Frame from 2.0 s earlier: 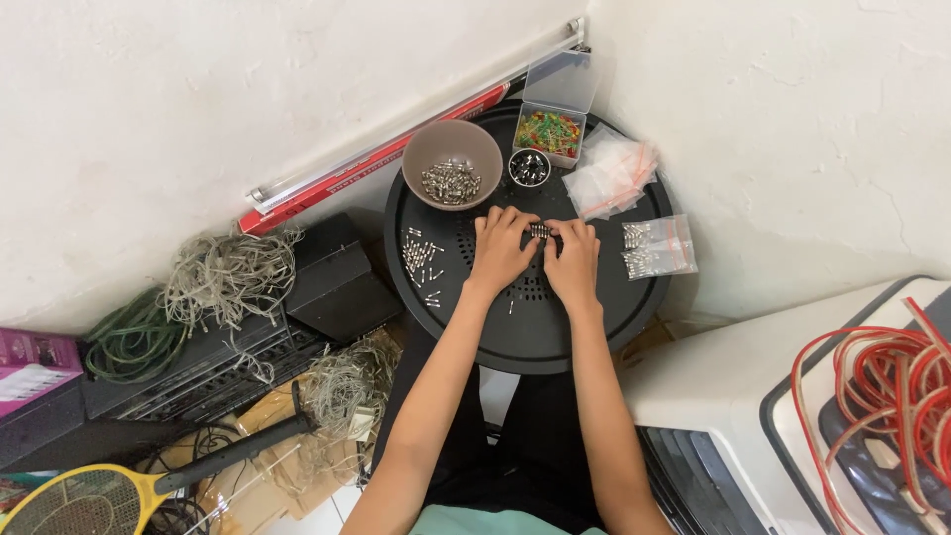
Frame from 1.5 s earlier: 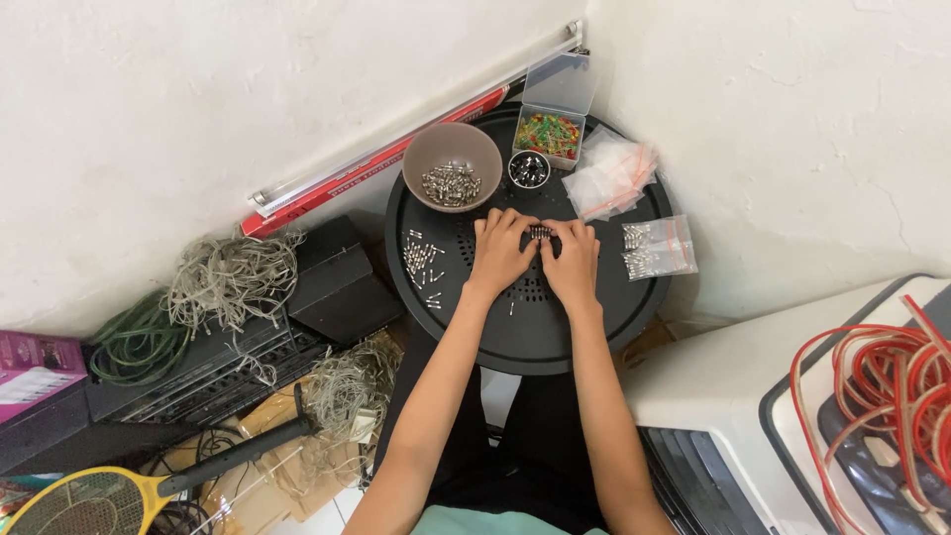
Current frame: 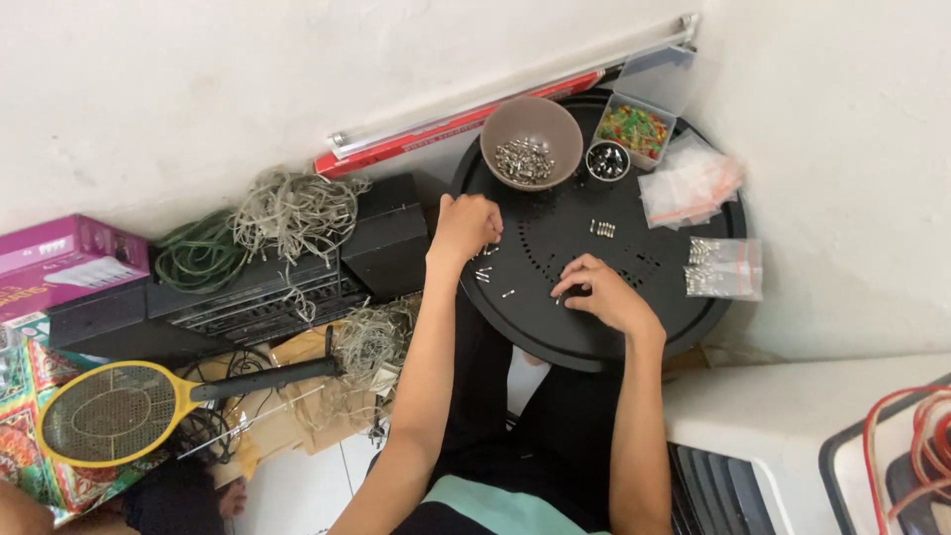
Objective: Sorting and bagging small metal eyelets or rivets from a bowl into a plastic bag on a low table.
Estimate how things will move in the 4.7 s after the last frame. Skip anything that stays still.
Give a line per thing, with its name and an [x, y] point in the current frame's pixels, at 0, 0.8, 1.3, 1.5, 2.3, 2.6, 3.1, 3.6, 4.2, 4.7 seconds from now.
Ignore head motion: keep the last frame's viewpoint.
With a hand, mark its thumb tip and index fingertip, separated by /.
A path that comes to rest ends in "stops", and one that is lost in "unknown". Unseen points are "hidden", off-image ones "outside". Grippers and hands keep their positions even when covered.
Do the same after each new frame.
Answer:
small metal-capped fuse: [557, 297] [593, 244] [623, 233] [620, 235] hidden hidden hidden hidden hidden hidden
left hand: [495, 240]/[495, 237] [535, 246]/[533, 250] [585, 224]/[580, 229] [592, 225]/[582, 230] [593, 237]/[598, 225] stops
right hand: [567, 305]/[556, 297] [595, 252]/[593, 246] [626, 237]/[625, 231] [625, 237]/[624, 233] [621, 246]/[620, 230] [620, 246]/[619, 231] [621, 245]/[618, 231] [620, 246]/[619, 231] [639, 243]/[642, 224] [637, 244]/[642, 226]

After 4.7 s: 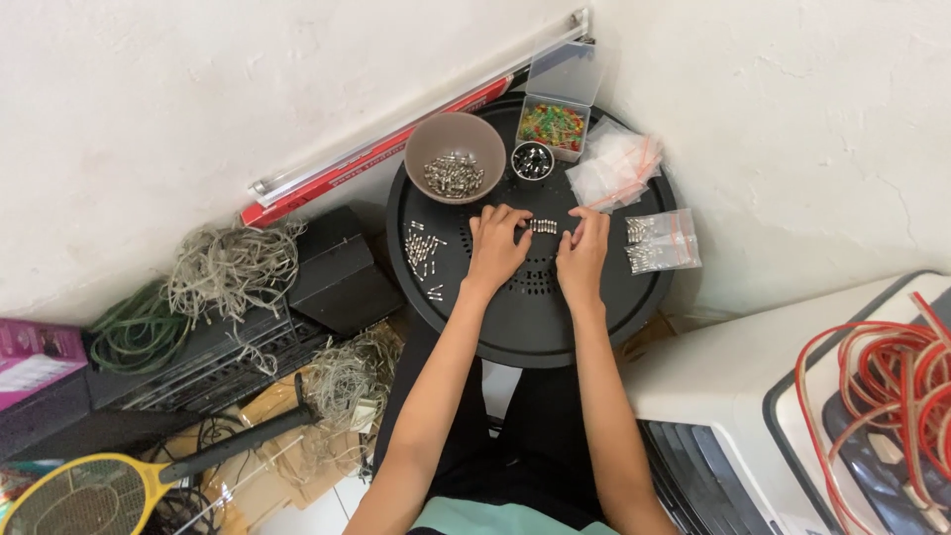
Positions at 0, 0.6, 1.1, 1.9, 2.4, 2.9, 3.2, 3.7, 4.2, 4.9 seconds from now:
small metal-capped fuse: hidden hidden hidden hidden [436, 238] [536, 215] [574, 222] [569, 226] hidden hidden
small metal-capped fuse: hidden hidden hidden hidden hidden [499, 220] [526, 218] [535, 224] hidden hidden
left hand: [528, 232]/[530, 219] [460, 225]/[463, 219] [408, 219]/[411, 216] [407, 223]/[407, 223] [415, 222]/[411, 219] [500, 226]/[495, 228] [525, 221]/[522, 222] [535, 226]/[531, 225] [531, 234]/[536, 222] [534, 233]/[538, 219]
right hand: [572, 233]/[571, 215] [525, 235]/[517, 224] [437, 241]/[438, 236] [441, 239]/[440, 238] [443, 241]/[441, 240] [543, 222]/[544, 221] [576, 230]/[579, 230] [568, 232]/[573, 234] [566, 237]/[567, 221] [565, 238]/[564, 222]

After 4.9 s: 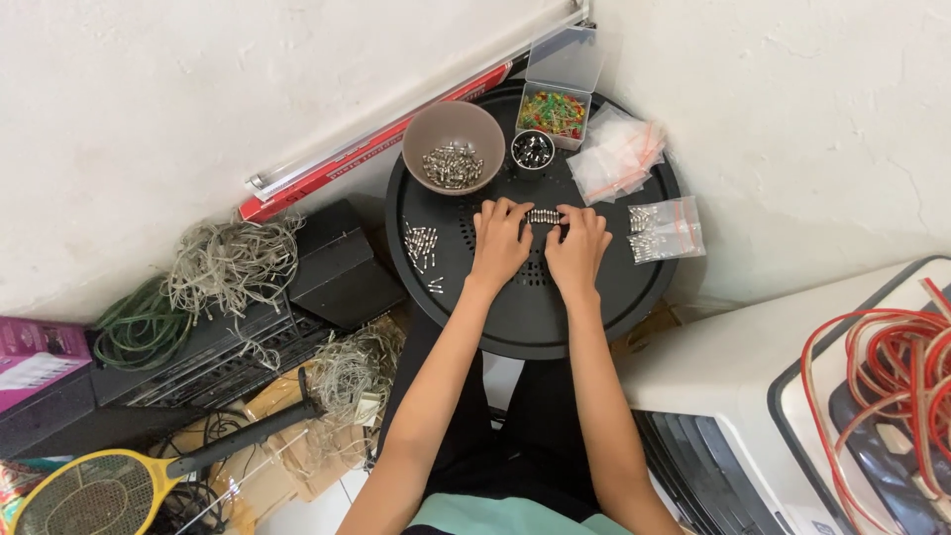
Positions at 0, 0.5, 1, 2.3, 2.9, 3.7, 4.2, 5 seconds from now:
left hand: [526, 224]/[530, 209] [529, 224]/[533, 211] [533, 224]/[535, 211] [536, 226]/[537, 216] [533, 228]/[529, 213] [542, 226]/[532, 207] [576, 217]/[580, 199] [615, 204]/[636, 183]
right hand: [558, 228]/[556, 212] [558, 229]/[555, 212] [556, 227]/[553, 213] [554, 228]/[549, 217] [553, 230]/[551, 216] [563, 229]/[566, 206] [584, 228]/[601, 199] [623, 213]/[623, 198]

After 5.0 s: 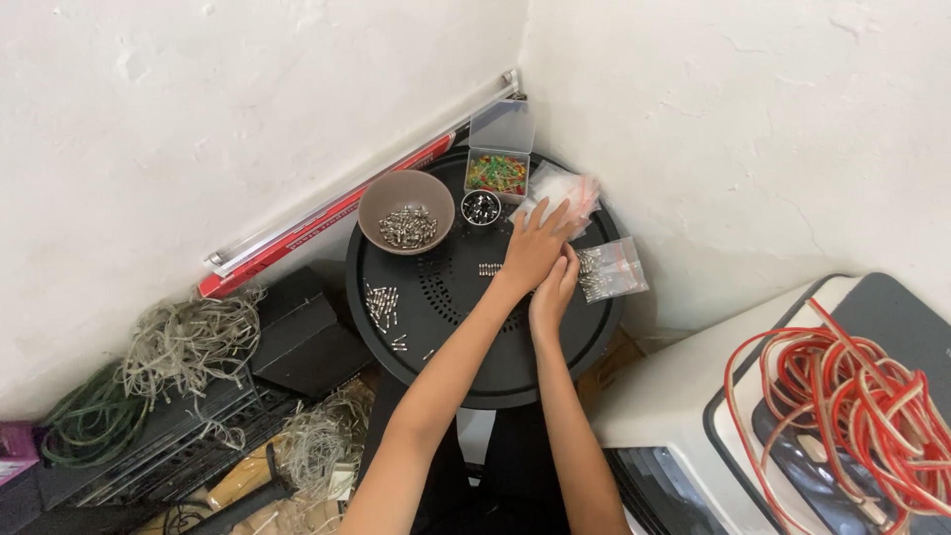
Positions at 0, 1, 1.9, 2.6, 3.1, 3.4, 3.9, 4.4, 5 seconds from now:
small clear zip bag: [547, 201] [480, 248] [485, 255] [480, 257] [483, 261] [477, 261] [493, 260] [486, 280] [457, 279]
left hand: [558, 245]/[574, 225] [471, 264]/[490, 253] [481, 273]/[480, 272] [477, 277]/[475, 283] [474, 277]/[473, 288] [476, 281]/[476, 285] [491, 287]/[492, 264] [500, 296]/[500, 271] [447, 260]/[461, 249]
right hand: [563, 254]/[563, 240] [489, 270]/[487, 273] [480, 277]/[487, 274] [499, 273]/[497, 278] [500, 276]/[497, 284] [497, 273]/[494, 277] [517, 273]/[512, 270] [507, 279]/[503, 275] [516, 271]/[508, 263]

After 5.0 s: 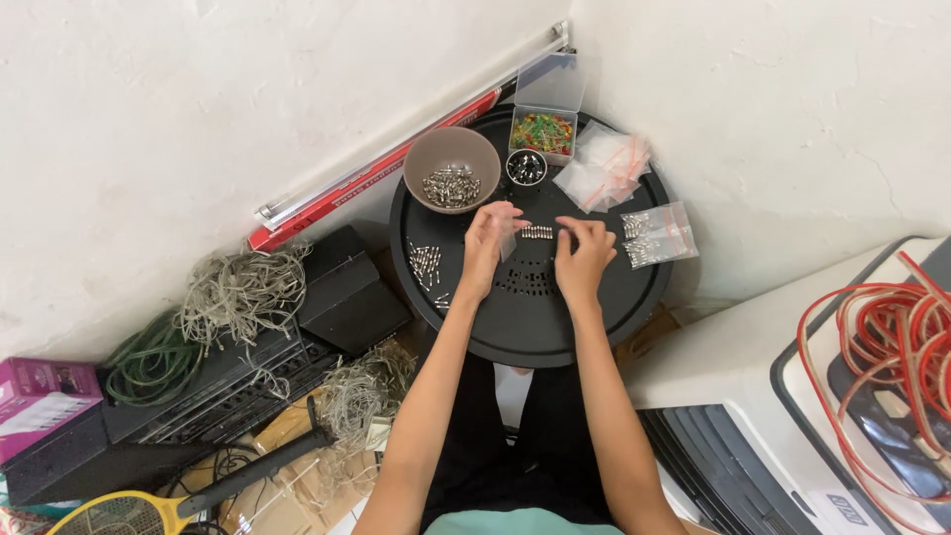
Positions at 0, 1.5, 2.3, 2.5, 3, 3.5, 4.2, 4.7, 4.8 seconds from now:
small clear zip bag: [505, 235] [526, 236] [502, 196] [502, 208] [503, 209] [503, 210] [474, 212] stops
left hand: [497, 215]/[510, 205] [543, 242]/[541, 222] [480, 181]/[515, 172] [485, 189]/[517, 182] [489, 193]/[515, 185] [494, 195]/[519, 187] [451, 208]/[489, 189] [452, 203]/[487, 183] [456, 202]/[492, 184]
right hand: [563, 231]/[555, 222] [556, 222]/[570, 215] [551, 236]/[544, 227] [547, 238]/[547, 229] [560, 232]/[556, 225] [558, 216]/[556, 216] [551, 193]/[552, 197] [566, 208]/[573, 213] [564, 209]/[571, 214]

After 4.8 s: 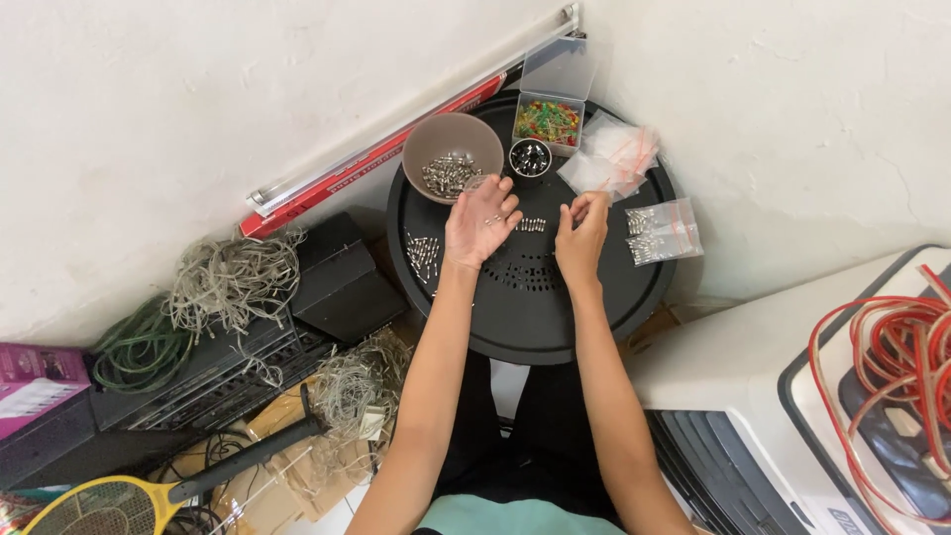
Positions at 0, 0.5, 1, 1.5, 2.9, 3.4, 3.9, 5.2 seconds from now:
small clear zip bag: [478, 198] [490, 199] [496, 198] [504, 201] [500, 201] [495, 195] [503, 201] [515, 209]
left hand: [457, 193]/[494, 175] [471, 191]/[507, 177] [476, 186]/[511, 176] [487, 191]/[521, 181] [482, 190]/[519, 182] [472, 184]/[508, 172] [484, 188]/[512, 176] [498, 193]/[533, 191]
right hand: [568, 202]/[575, 208] [555, 211]/[568, 208] [542, 232]/[545, 224] [546, 226]/[544, 222] [551, 211]/[548, 204] [544, 225]/[544, 213] [548, 226]/[546, 216] [555, 200]/[558, 199]

